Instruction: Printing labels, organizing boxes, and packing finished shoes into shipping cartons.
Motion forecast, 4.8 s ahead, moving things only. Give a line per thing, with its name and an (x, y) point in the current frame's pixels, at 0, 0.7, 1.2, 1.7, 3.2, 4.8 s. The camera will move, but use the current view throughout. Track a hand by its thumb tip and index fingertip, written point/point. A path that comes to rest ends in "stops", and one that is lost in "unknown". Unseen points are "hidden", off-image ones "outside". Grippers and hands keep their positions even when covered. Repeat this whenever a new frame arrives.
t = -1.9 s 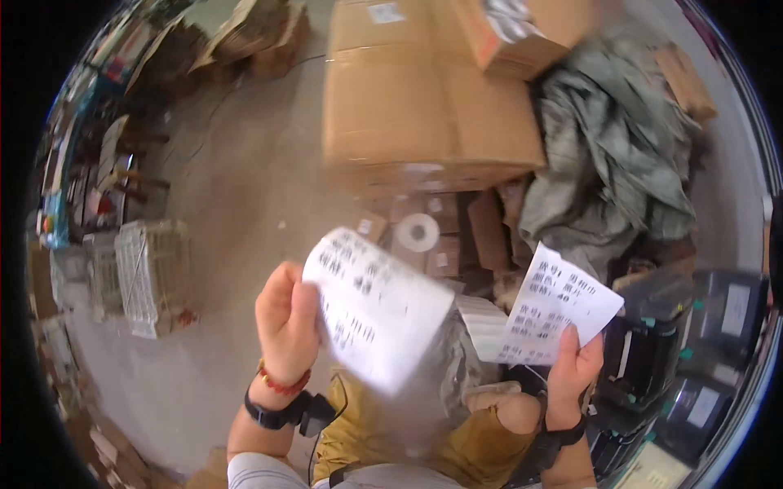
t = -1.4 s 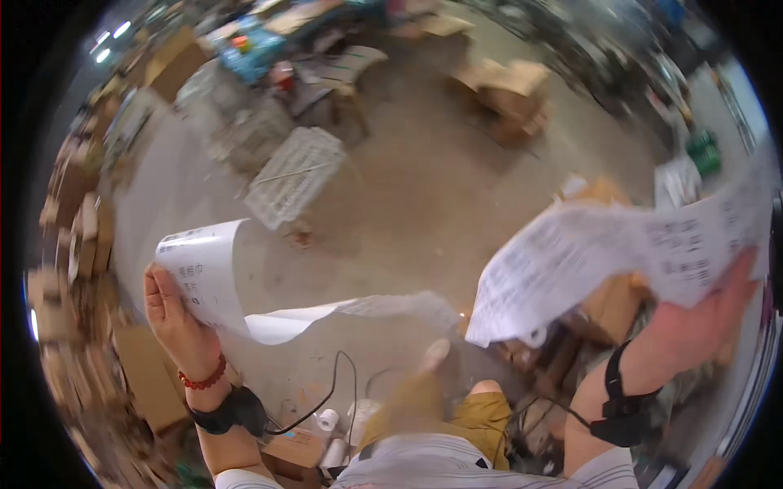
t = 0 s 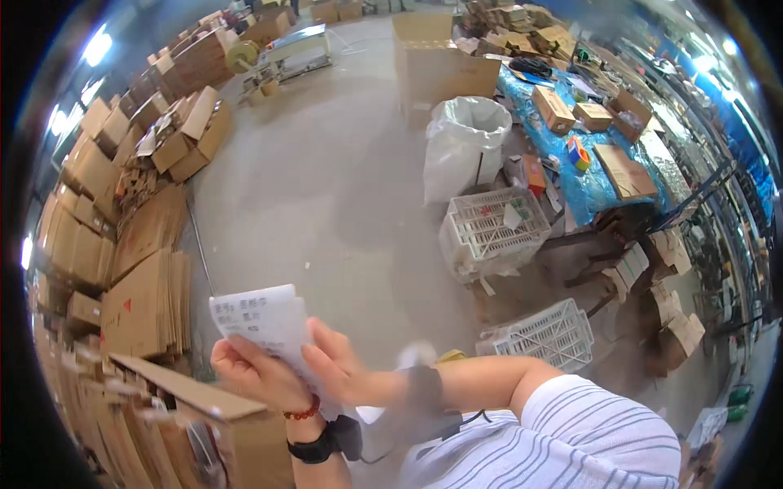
long white printed label strip: (263, 328) (261, 93) (294, 44) (309, 24) outside (295, 5)
left hand: (232, 343)/(236, 340) (253, 102)/(254, 101) (291, 47)/(293, 46) (298, 32)/(298, 30) outside (294, 0)/(295, 0)
right hand: (298, 347)/(291, 336) (277, 90)/(274, 77) (301, 40)/(299, 35) (311, 15)/(309, 14) outside (299, 5)/(299, 8)

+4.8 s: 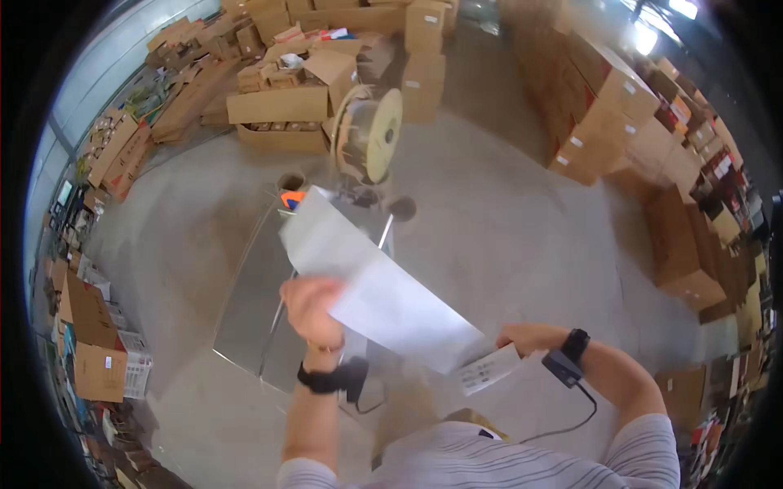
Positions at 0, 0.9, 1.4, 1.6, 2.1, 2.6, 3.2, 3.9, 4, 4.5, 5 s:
long white printed label strip: (385, 300) (305, 242) (301, 281) (308, 300) (330, 257) (549, 196) (680, 263) (721, 277) (723, 275) (731, 271) (744, 303)
orange and blue tape dispenser: (292, 199) (292, 199) (292, 199) (298, 199) (367, 167) (607, 247) (668, 350) (691, 354) (698, 346) (726, 316) (723, 344)
left hand: (346, 290)/(342, 291) (319, 279)/(331, 283) (311, 307)/(318, 303) (325, 311)/(330, 311) (339, 295)/(344, 289) (543, 206)/(541, 203) (683, 258)/(679, 259) (722, 272)/(721, 272) (724, 270)/(723, 269) (732, 271)/(731, 271) (746, 298)/(745, 299)
right hand: (515, 346)/(497, 341) (349, 241)/(345, 247) (306, 218)/(301, 214) (304, 213)/(293, 202) (388, 155)/(374, 153) (613, 253)/(610, 244) (664, 347)/(664, 346) (688, 349)/(688, 349) (696, 342)/(695, 342) (723, 313)/(722, 313) (723, 340)/(722, 341)

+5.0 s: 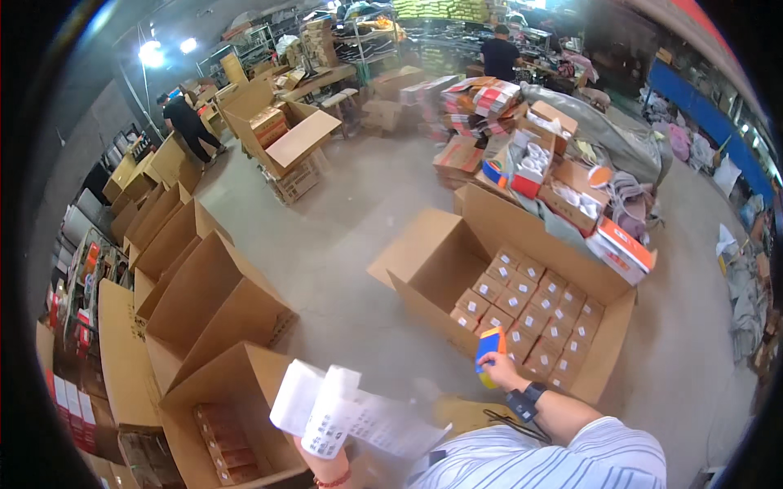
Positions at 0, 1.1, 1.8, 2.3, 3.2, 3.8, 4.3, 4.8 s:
long white printed label strip: (333, 410) (291, 132) (384, 80) (431, 83) (460, 88) (464, 90) (452, 85) (444, 90)
orange and blue tape dispenser: (491, 353) (423, 219) (456, 177) (480, 184) (494, 174) stops
blue and orange tape dispenser: (494, 172) (494, 172) (494, 172) (494, 172) (505, 160) stops
left hand: (314, 420)/(302, 400) (273, 129)/(278, 128) (376, 75)/(380, 77) (427, 80)/(430, 81) (454, 81)/(457, 84) (453, 89)/(456, 97) (447, 82)/(454, 83) (440, 85)/(452, 86)
right hand: (481, 361)/(478, 359) (426, 216)/(427, 216) (457, 178)/(458, 180) (492, 183)/(485, 189) (495, 170)/(500, 180) (475, 88)/(478, 90) (452, 89)/(446, 88) (444, 92)/(447, 94)

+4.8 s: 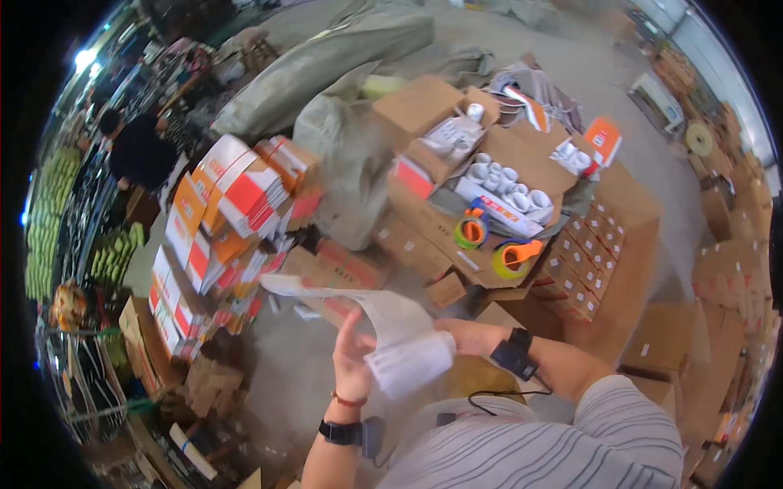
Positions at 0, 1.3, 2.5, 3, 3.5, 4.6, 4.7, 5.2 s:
long white printed label strip: (401, 345) (458, 263) (493, 218) hidden hidden hidden hidden hidden
left hand: (388, 356)/(364, 318) (430, 279)/(440, 272) (413, 315)/(416, 305) (341, 408)/(338, 399) outside outside outside outside
right hand: (421, 345)/(405, 336) (476, 251)/(465, 240) (498, 232)/(497, 225) (407, 308)/(401, 290) (256, 432)/(246, 431) outside outside outside

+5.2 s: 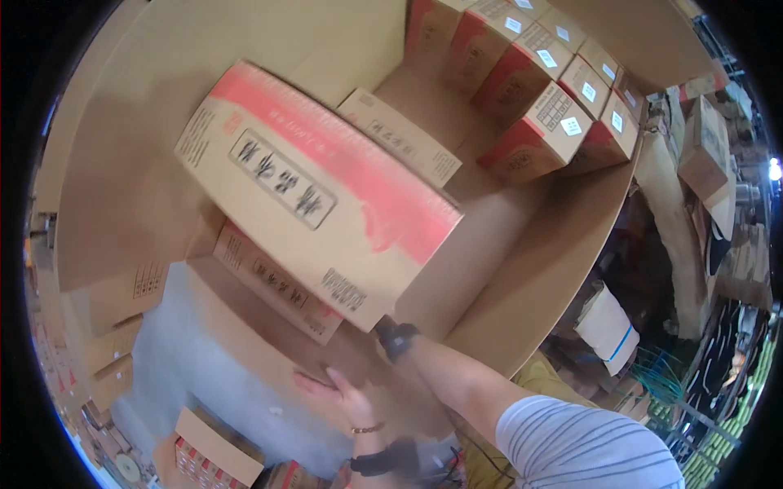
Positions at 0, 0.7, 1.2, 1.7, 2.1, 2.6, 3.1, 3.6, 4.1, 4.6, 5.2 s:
stack of red-striped shoeboxes: (312, 193) (298, 191) (337, 151) (460, 121) stops
red-striped shoebox with white label: (541, 134) (541, 134) (549, 128) (590, 170) (600, 160) stops
open brown shoebox: (708, 161) (708, 161) (708, 161) (708, 161) (708, 161) (708, 161) (708, 161) (726, 170) (704, 145) (740, 138) (740, 138)
black slip-on shoe: hidden hidden hidden hidden hidden hidden (718, 206) (718, 206) (732, 207) (758, 192) (758, 192)
left hand: (331, 369)/(296, 369) (303, 287)/(290, 262) (332, 271)/(249, 264) (555, 371)/(473, 360) (518, 419)/(509, 388) (528, 366)/(523, 363) (683, 251)/(675, 237) (704, 148)/(697, 106) (670, 140)/(659, 119) (695, 134)/(687, 109) (728, 150)/(724, 138)
right hand: (389, 277)/(386, 281) (418, 220)/(419, 233) (576, 165)/(555, 128) (591, 175)/(576, 158) (638, 341)/(630, 327) (671, 392)/(664, 392) (714, 322)/(707, 327) (728, 226)/(723, 234) (725, 227)/(725, 230) (738, 166)/(737, 166) (710, 121)/(709, 116)

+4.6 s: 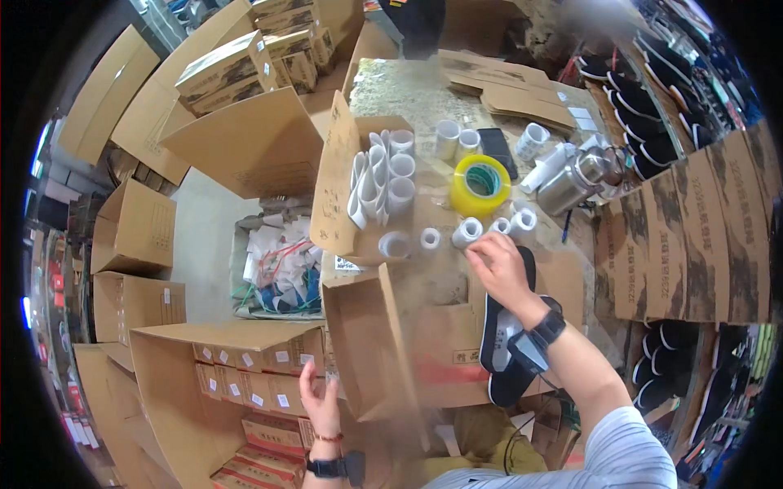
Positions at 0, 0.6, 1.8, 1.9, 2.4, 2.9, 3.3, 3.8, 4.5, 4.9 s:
small white label strip: (400, 196) (401, 194) (405, 439) (438, 444) (589, 444) (655, 404) (686, 360) (646, 358) (617, 342) (605, 346)
small white sticker label: hidden hidden hidden hidden hidden hidden hidden (760, 306) (759, 246) hidden
left hand: (335, 383)/(313, 363) (353, 394)/(345, 378) (390, 448)/(385, 378) (411, 470)/(402, 404) (580, 453)/(585, 431) (648, 403)/(651, 389) (661, 380)/(670, 366) (655, 371)/(660, 334) (619, 343)/(626, 312) (616, 354)/(617, 339)
right hand: (475, 254)/(477, 251) (414, 203)/(409, 194) (461, 439)/(465, 404) (476, 456)/(470, 447) (627, 465)/(636, 447) (669, 423)/(692, 413) (685, 412)/(704, 398) unknown

